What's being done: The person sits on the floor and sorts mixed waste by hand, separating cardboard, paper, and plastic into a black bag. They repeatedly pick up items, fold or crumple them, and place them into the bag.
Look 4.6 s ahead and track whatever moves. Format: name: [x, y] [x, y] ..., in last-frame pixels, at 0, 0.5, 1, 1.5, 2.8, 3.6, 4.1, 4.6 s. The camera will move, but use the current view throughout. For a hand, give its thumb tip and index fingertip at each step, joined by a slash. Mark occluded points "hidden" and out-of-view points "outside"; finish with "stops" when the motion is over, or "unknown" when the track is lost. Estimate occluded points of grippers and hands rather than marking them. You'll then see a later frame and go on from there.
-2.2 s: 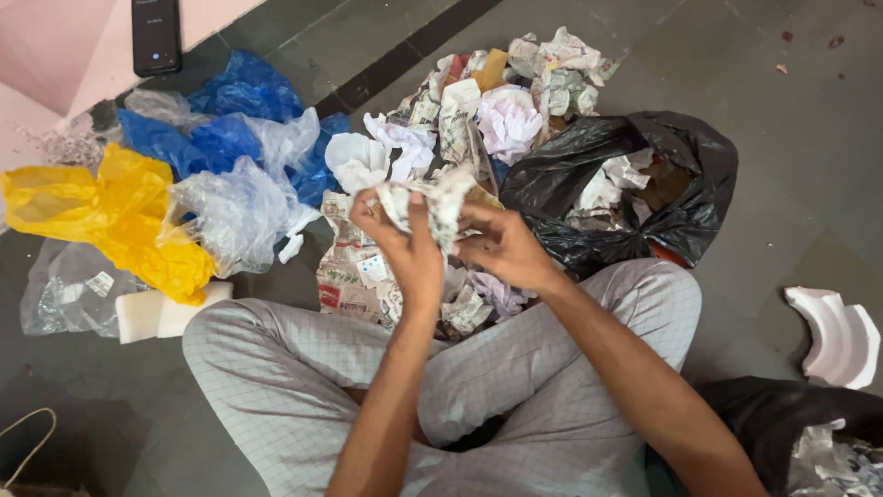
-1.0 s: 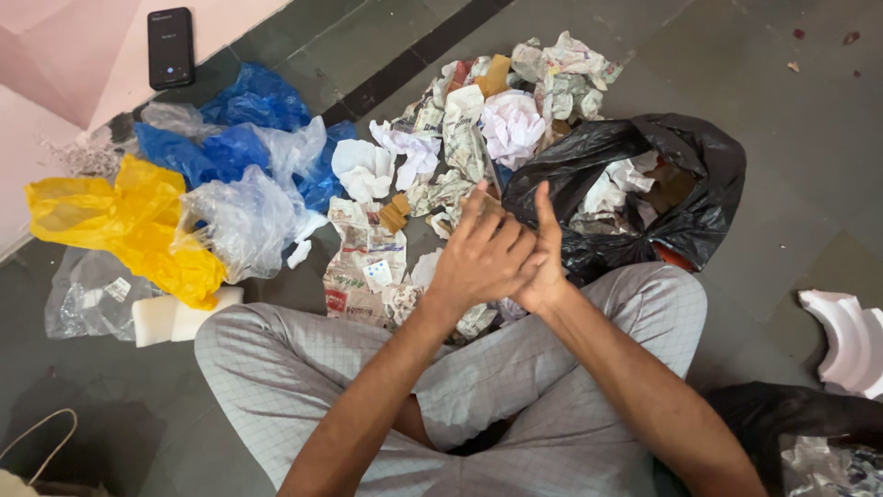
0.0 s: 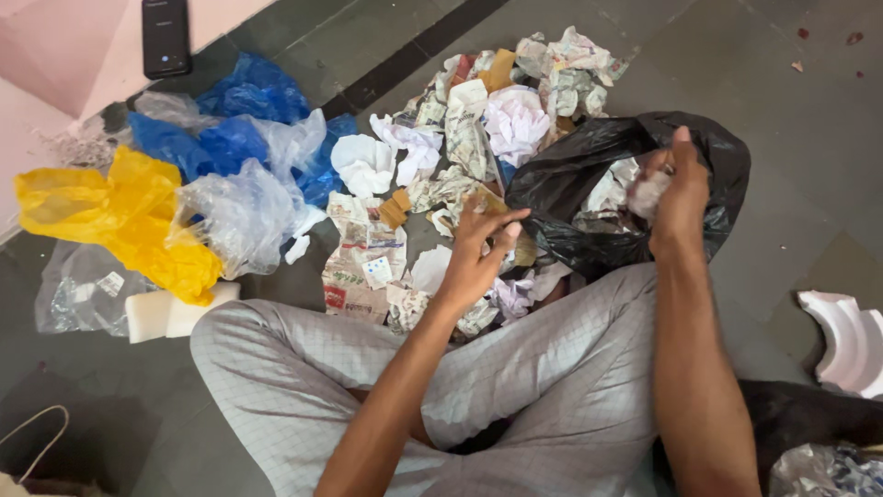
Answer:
crumpled newspaper piece: [646, 193] [632, 186] hidden hidden [666, 199] stops
black plastic garbage bag: [629, 191] [640, 187] [660, 175] [654, 181] [692, 188] stops
small printed paper scrap: [406, 306] [406, 306] [406, 306] [406, 306] [406, 306] [406, 306] [406, 306] [424, 327]
left hand: [518, 228]/[524, 209] [566, 222]/[560, 182] [572, 233]/[576, 161] [559, 262]/[575, 221] [527, 387]/[514, 364] [529, 380]/[516, 356] [533, 376]/[518, 354] [518, 376]/[507, 356]
right hand: [685, 133]/[652, 173] [675, 161]/[636, 155] [595, 203]/[599, 201] [610, 192]/[613, 183] [526, 231]/[509, 216] [512, 231]/[513, 201] [481, 248]/[480, 216] [451, 341]/[422, 297]

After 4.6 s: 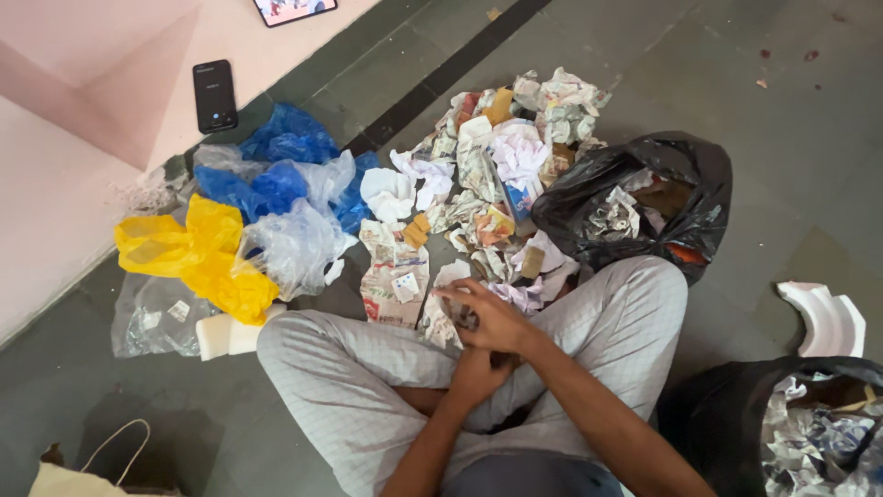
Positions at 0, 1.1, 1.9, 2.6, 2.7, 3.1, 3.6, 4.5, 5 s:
small printed paper scrap: [444, 318] [490, 301] [489, 291] [493, 289] [503, 278] [648, 198] hidden hidden hidden
left hand: [518, 357]/[509, 343] [474, 291]/[472, 287] [484, 309]/[480, 276] [488, 291]/[481, 285] [499, 284]/[491, 276] [551, 288]/[545, 275] [526, 341]/[527, 334] [496, 315]/[486, 295] [481, 299]/[465, 277]
right hand: [464, 331]/[439, 298] [513, 286]/[518, 286] [489, 289]/[480, 282] [502, 288]/[494, 270] [507, 279]/[506, 256] [650, 220]/[655, 202] [626, 219]/[635, 210] [514, 269]/[494, 250] [499, 256]/[498, 233]

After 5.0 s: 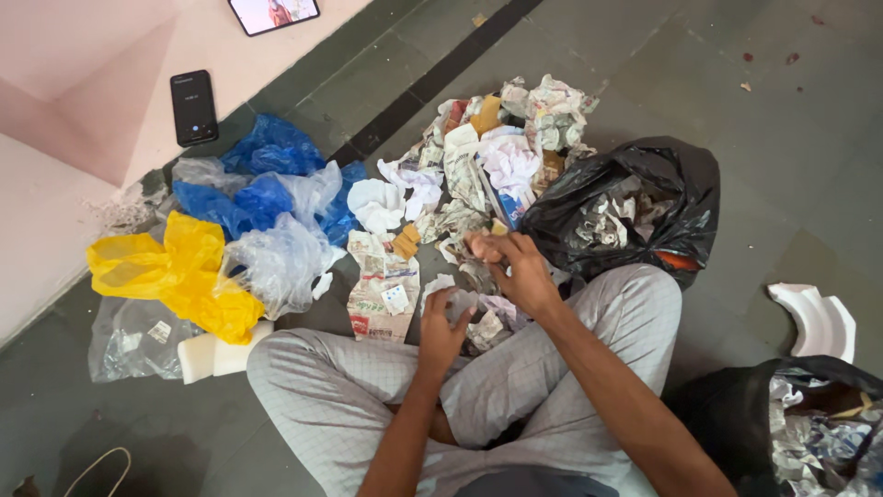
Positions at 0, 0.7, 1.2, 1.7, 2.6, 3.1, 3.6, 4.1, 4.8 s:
brown and orange printed paper: [483, 247] [448, 299] [490, 335] [524, 266] [481, 272] [475, 297] [498, 312] [513, 296] hidden
left hand: [474, 309]/[457, 287] [455, 318]/[448, 292] [473, 363]/[465, 311] [481, 324]/[462, 288] [443, 317]/[406, 257] [472, 335]/[452, 261] [501, 323]/[497, 299] [507, 310]/[500, 275] [565, 306]/[562, 281]
right hand: [491, 266]/[489, 243] [459, 331]/[457, 321] [541, 261]/[540, 248] [552, 260]/[554, 232] [544, 281]/[553, 230] [484, 332]/[482, 271] [509, 307]/[503, 309] [523, 307]/[519, 287] [597, 233]/[606, 216]

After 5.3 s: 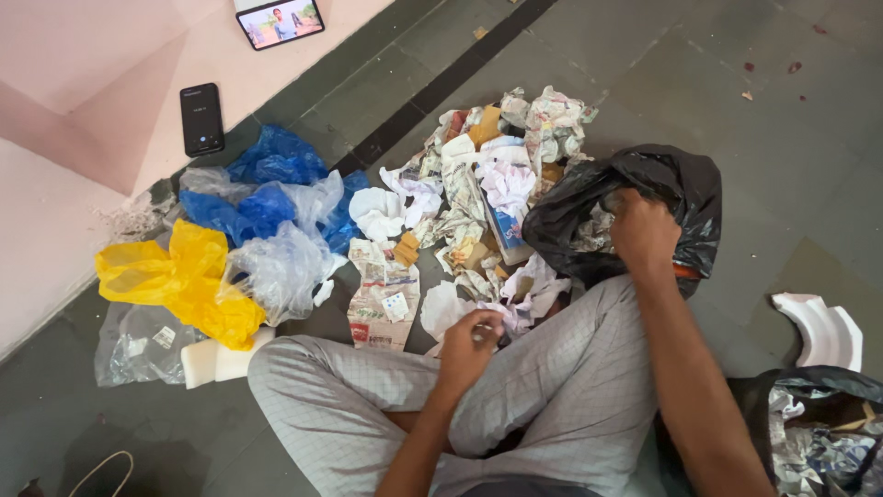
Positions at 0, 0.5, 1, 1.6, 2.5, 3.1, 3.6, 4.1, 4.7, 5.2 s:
newspaper piece with a brown picture: hidden [469, 333] [457, 326] [458, 324] [465, 300] [449, 312] [466, 323] [493, 284] [491, 275] [526, 274]
left hand: [501, 328]/[502, 316] [456, 352]/[450, 321] [437, 322]/[432, 310] [450, 332]/[449, 317] [436, 335]/[425, 338] [431, 317]/[429, 301] [477, 334]/[437, 293] [465, 334]/[458, 317] [459, 342]/[457, 328] [459, 342]/[458, 329]
right hand: [622, 209]/[621, 197] [520, 283]/[505, 270] [464, 323]/[462, 303] [462, 301]/[466, 291] [501, 254]/[499, 251] [473, 288]/[454, 302] [454, 313]/[439, 290] [480, 269]/[482, 278] [491, 260]/[490, 289] [544, 254]/[520, 261]

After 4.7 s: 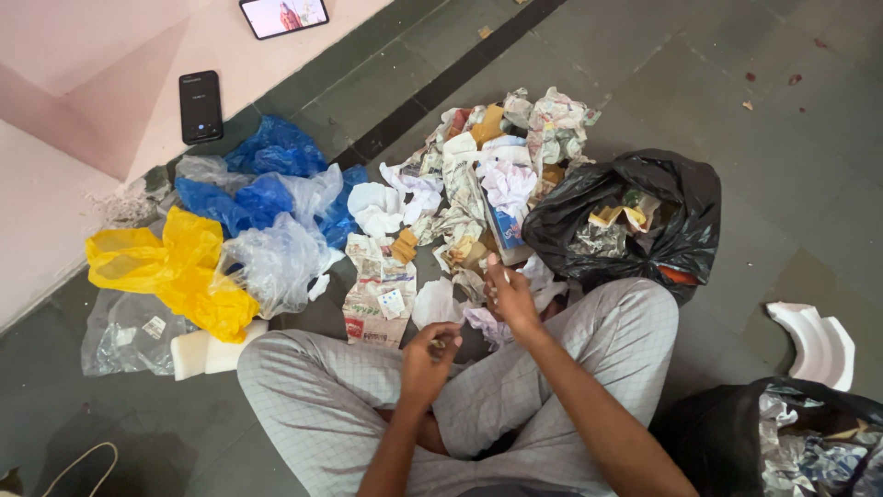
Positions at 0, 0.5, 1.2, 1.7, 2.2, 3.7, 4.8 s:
black plastic garbage bag: [625, 222] [625, 222] [625, 222] [625, 222] [628, 221] [644, 221] [636, 224]
newspaper piece with a brown picture: [493, 273] [528, 274] [616, 230] [606, 229] hidden hidden hidden
pinkish-white paper sheet: [487, 324] [487, 324] [487, 324] [487, 324] [487, 324] [500, 316] [445, 286]
left hand: [458, 340]/[457, 326] [458, 339]/[457, 327] [462, 341]/[462, 329] [507, 317]/[499, 294] [570, 272]/[569, 256] [487, 348]/[494, 328] [410, 297]/[410, 295]
right hand: [493, 259]/[491, 288] [546, 254]/[522, 261] [610, 245]/[613, 222] [600, 242]/[604, 218] [594, 250]/[588, 226] [607, 220]/[605, 216] [477, 302]/[480, 278]

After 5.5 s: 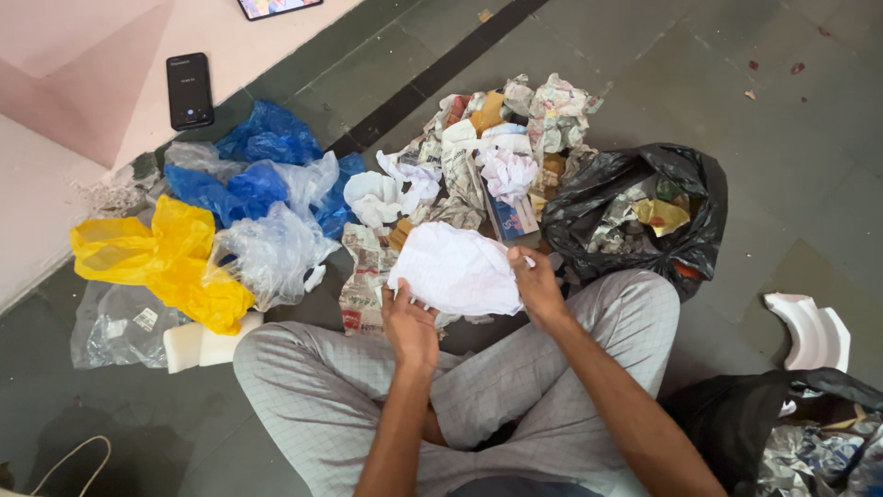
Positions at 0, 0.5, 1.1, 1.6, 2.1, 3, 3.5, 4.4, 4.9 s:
pinkish-white paper sheet: [457, 271] [451, 299] [450, 294] [446, 290] [442, 286] [441, 255] [459, 281] [478, 291] [511, 304]
left hand: [399, 282]/[396, 268] [409, 293]/[408, 294] [388, 284]/[392, 280] [378, 278]/[367, 278] [357, 284]/[353, 273] [407, 304]/[355, 266] [417, 304]/[382, 272] [517, 313]/[477, 270] [537, 318]/[523, 299]
right hand: [512, 251]/[501, 254] [482, 280]/[482, 263] [500, 253]/[513, 242] [504, 254]/[505, 247] [508, 260]/[509, 254] [511, 262]/[507, 240] [516, 249]/[513, 252] [524, 282]/[472, 273] [547, 269]/[488, 265]

